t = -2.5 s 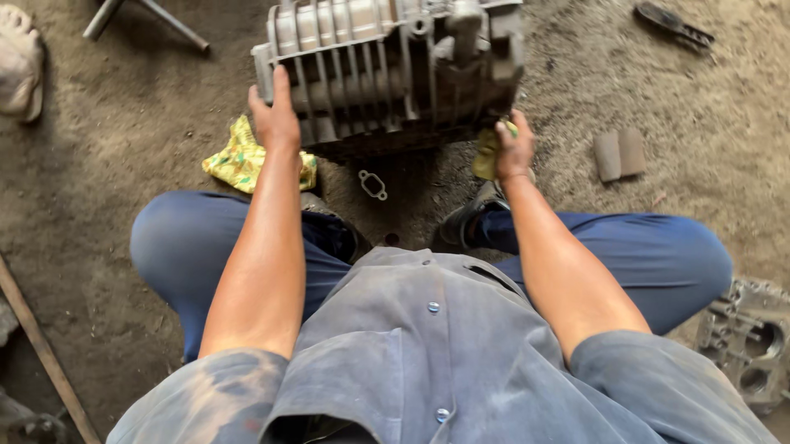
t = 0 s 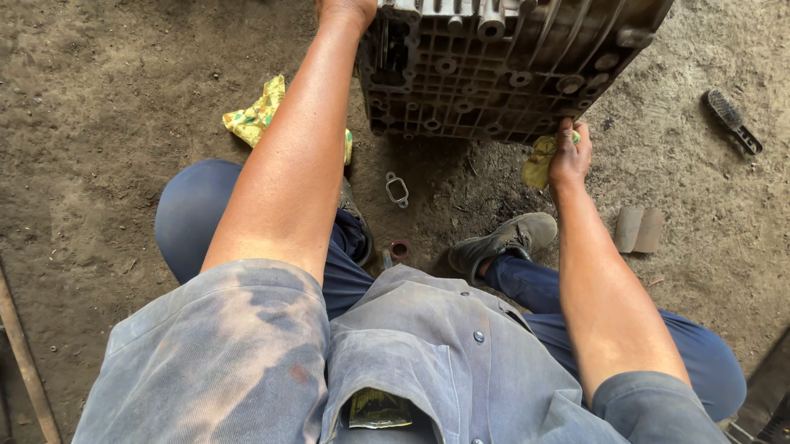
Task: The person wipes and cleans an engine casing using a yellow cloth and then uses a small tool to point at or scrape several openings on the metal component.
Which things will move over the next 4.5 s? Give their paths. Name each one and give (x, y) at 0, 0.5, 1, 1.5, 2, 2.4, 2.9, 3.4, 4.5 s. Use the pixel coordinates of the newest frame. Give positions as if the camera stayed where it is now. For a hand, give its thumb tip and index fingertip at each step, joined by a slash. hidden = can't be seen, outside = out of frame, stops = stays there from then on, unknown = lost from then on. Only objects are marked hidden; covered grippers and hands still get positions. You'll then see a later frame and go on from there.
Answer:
ribbed metal engine casing: (500, 59) (500, 56) (515, 47) (524, 43) (479, 57) (438, 75) (421, 110) (472, 160) (536, 192)
small crumpled yellow cloth: (541, 162) (552, 153) (582, 131) (619, 90) (509, 190) (474, 231) (449, 268) (560, 243) (490, 246)
right hand: (567, 120)/(560, 125) (584, 107)/(575, 118) (614, 75)/(611, 86) (647, 22)/(652, 33) (535, 147)/(523, 163) (505, 186)/(486, 197) (479, 220)/(469, 228) (579, 205)/(577, 206) (483, 219)/(496, 205)

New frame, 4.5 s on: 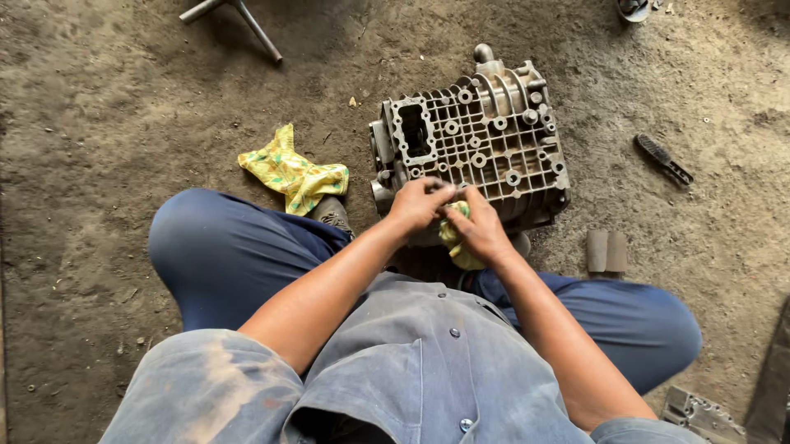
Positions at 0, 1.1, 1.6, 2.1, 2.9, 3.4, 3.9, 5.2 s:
small crumpled yellow cloth: (458, 234) (463, 228) (468, 231) (466, 201) (464, 190) (468, 182) (466, 188) (464, 181)
small metal scraper blade: (449, 197) (453, 182) (464, 183) (458, 152) (458, 147) (475, 133) (458, 138) (470, 134)
left hand: (450, 190)/(448, 191) (468, 88)/(446, 71) (448, 83)/(423, 67) (444, 129)/(416, 118) (436, 126)/(402, 116) (435, 120)/(404, 111) (435, 121)/(404, 113) (433, 123)/(403, 122)
right hand: (448, 209)/(459, 200) (455, 199)/(456, 176) (462, 192)/(465, 169) (460, 166)/(463, 141) (457, 159)/(462, 141) (467, 138)/(476, 115) (471, 162)/(461, 130) (470, 152)/(459, 136)

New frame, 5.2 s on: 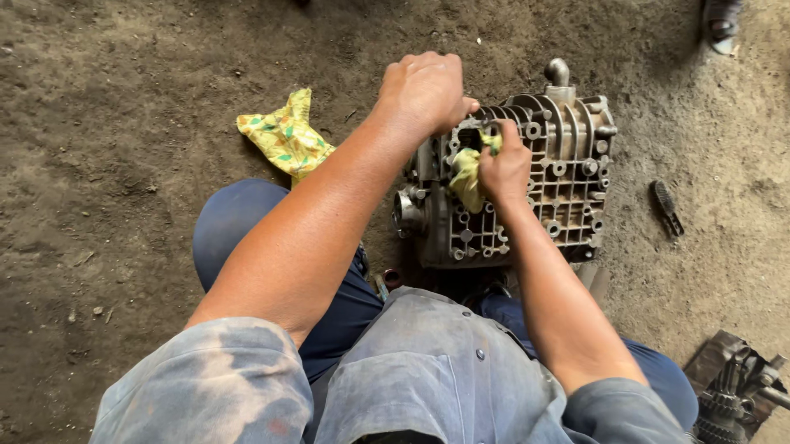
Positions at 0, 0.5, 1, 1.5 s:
small crumpled yellow cloth: (468, 175) (458, 178) (460, 182) (458, 194)
left hand: (474, 111)/(436, 94) (473, 113)/(436, 101) (475, 116)/(437, 100) (482, 132)/(456, 91)
right hand: (484, 147)/(480, 125) (478, 151)/(484, 138) (484, 150)/(485, 129) (469, 175)/(465, 145)

